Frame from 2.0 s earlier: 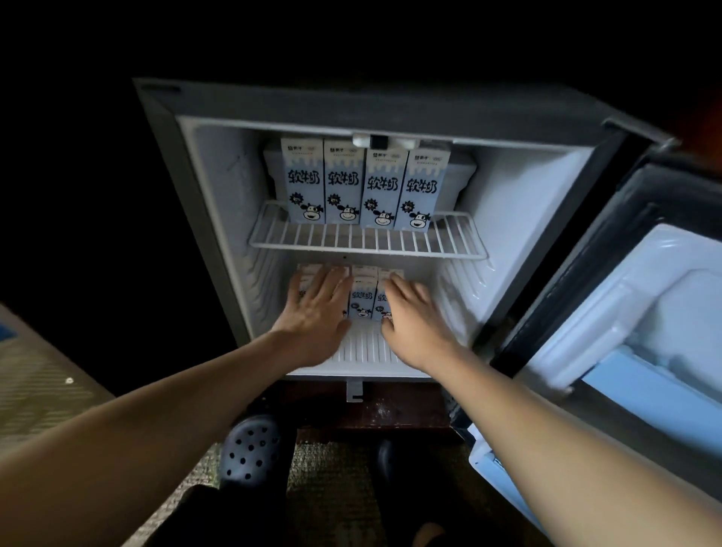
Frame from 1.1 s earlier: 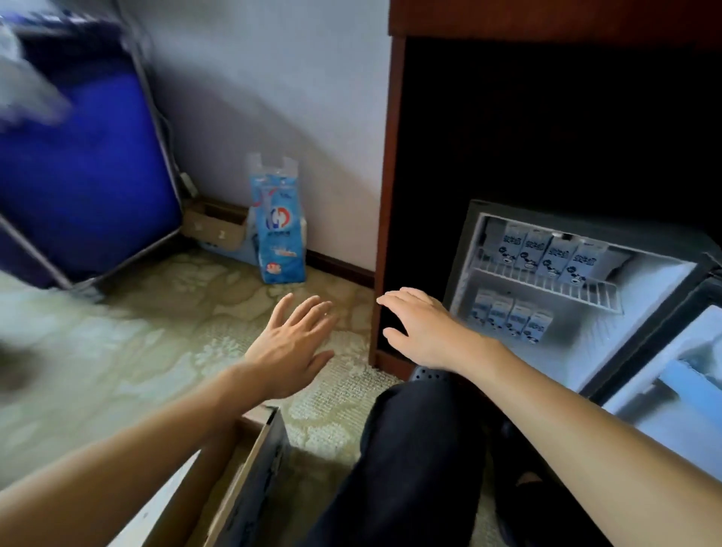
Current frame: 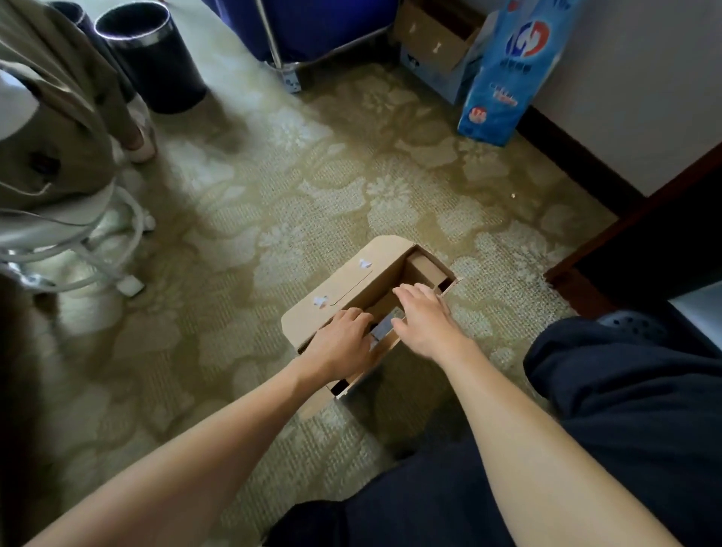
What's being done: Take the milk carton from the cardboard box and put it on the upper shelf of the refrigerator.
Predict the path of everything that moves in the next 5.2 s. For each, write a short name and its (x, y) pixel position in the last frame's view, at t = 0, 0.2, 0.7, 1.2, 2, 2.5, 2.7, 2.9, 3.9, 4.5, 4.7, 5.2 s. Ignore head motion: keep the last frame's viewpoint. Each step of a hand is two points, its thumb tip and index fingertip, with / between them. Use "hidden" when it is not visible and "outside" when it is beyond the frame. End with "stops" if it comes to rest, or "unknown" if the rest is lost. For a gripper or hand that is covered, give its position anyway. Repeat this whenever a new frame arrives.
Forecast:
blue and white milk carton: (385, 326) (385, 326) (385, 326) (382, 330) (395, 307) (492, 292) (568, 289) (691, 278) outside outside outside outside
left hand: (374, 333)/(375, 318) (371, 338)/(370, 339) (371, 339)/(366, 341) (375, 345)/(366, 343) (394, 297)/(388, 298) (482, 249)/(476, 264) (537, 259)/(541, 269) (634, 292)/(649, 269) outside outside outside outside
right hand: (393, 315)/(396, 284) (390, 333)/(389, 299) (391, 335)/(391, 305) (394, 333)/(396, 305) (408, 320)/(408, 284) (475, 289)/(494, 269) (550, 281)/(569, 260) (665, 266)/(689, 238) outside outside outside outside

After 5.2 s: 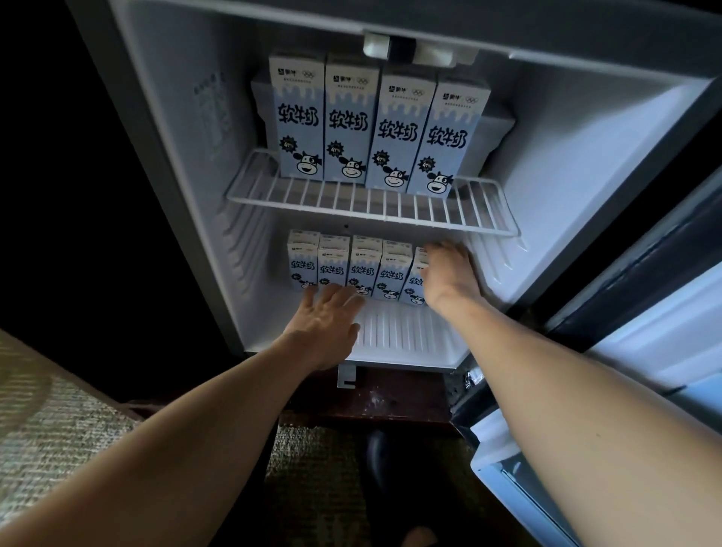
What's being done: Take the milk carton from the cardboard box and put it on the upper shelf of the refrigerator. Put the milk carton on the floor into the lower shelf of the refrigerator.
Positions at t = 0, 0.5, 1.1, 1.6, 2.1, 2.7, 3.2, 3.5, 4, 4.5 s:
left hand: (359, 321)/(364, 292) (362, 323)/(367, 289) (388, 344)/(398, 289) outside unknown
right hand: (437, 269)/(429, 252) (441, 272)/(430, 248) (443, 350)/(435, 309) unknown

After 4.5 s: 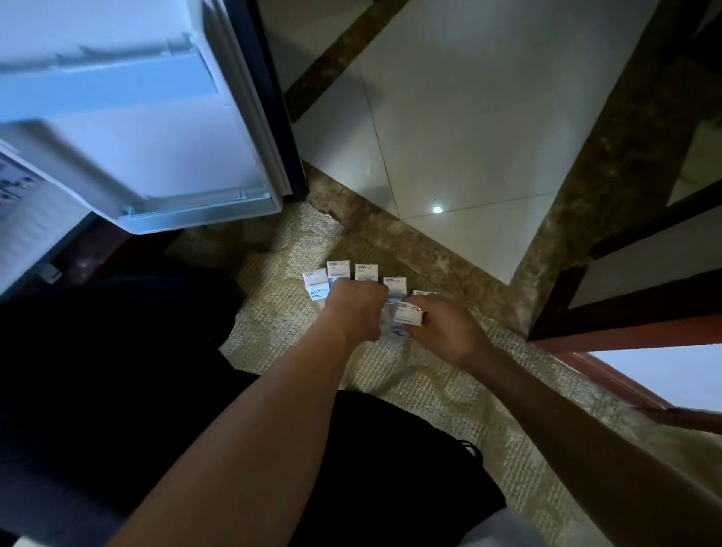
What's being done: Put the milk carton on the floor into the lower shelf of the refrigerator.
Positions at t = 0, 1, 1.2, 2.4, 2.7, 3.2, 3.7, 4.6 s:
blue and white milk carton: (386, 314) (173, 174) (2, 137) outside outside outside outside outside
blue and white milk carton: (407, 317) (250, 163) (116, 119) outside outside outside outside outside
left hand: (375, 322)/(377, 297) (209, 175)/(216, 119) (74, 126)/(73, 82) outside outside outside outside outside
right hand: (407, 326)/(396, 307) (266, 173)/(239, 120) (154, 132)/(103, 66) outside outside outside outside outside

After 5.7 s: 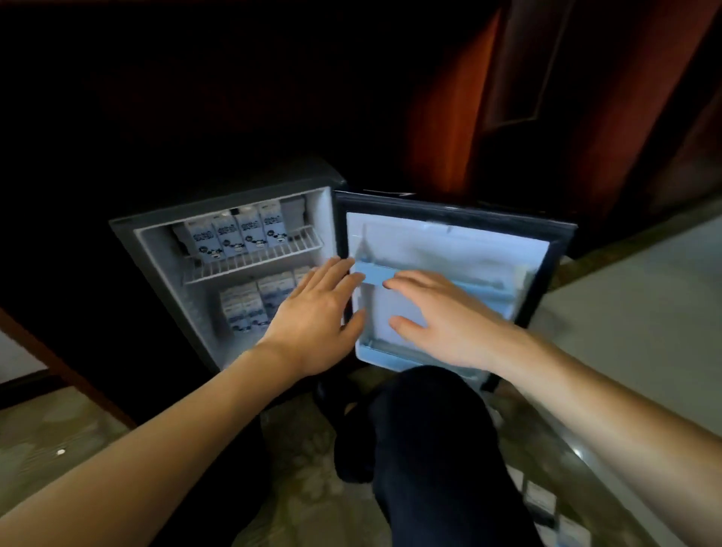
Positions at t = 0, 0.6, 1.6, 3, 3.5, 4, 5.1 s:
blue and white milk carton: hidden (568, 528) (522, 515) (593, 487) (481, 331) (332, 293) (274, 297)
blue and white milk carton: hidden outside (541, 537) (619, 501) (512, 343) (361, 292) (289, 295)
left hand: (366, 306)/(365, 266) (610, 442)/(612, 406) (509, 544)/(518, 504) (579, 492)/(583, 464) (479, 339)/(478, 318) (338, 293)/(338, 276) (268, 294)/(267, 280)
right hand: (389, 312)/(382, 272) (618, 478)/(605, 425) outside/(539, 526) (613, 511)/(608, 476) (509, 352)/(504, 315) (360, 295)/(354, 277) (299, 297)/(289, 286)

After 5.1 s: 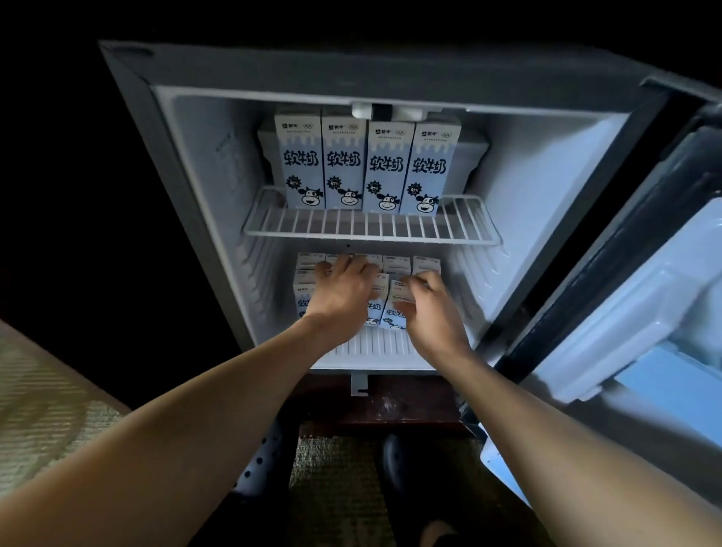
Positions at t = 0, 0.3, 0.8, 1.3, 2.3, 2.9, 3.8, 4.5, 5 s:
blue and white milk carton: (376, 298) (371, 299) (371, 301) (372, 300) (354, 296) stops
blue and white milk carton: (398, 302) (393, 300) (393, 301) (394, 300) (380, 298) stops
left hand: (367, 289)/(372, 265) (365, 289)/(365, 270) (363, 292)/(370, 270) (375, 305)/(371, 271) unknown

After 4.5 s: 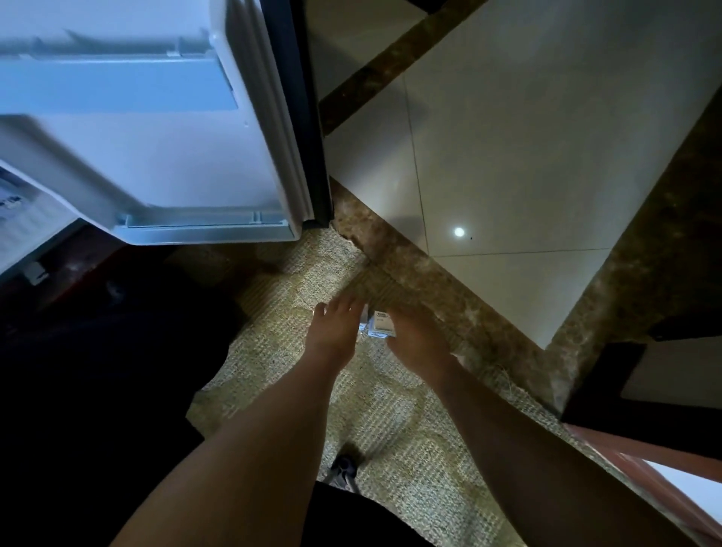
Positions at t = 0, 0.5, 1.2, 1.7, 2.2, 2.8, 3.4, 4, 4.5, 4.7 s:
blue and white milk carton: (362, 319) (367, 316) (342, 273) outside outside outside outside outside outside outside
blue and white milk carton: (382, 324) (386, 315) (389, 254) outside outside outside outside outside outside outside
left hand: (347, 329)/(359, 292) (351, 321)/(362, 301) (350, 280)/(350, 227) outside outside outside outside outside outside outside
right hand: (388, 337)/(386, 314) (390, 324)/(385, 300) (393, 266)/(383, 213) outside outside outside outside outside outside outside

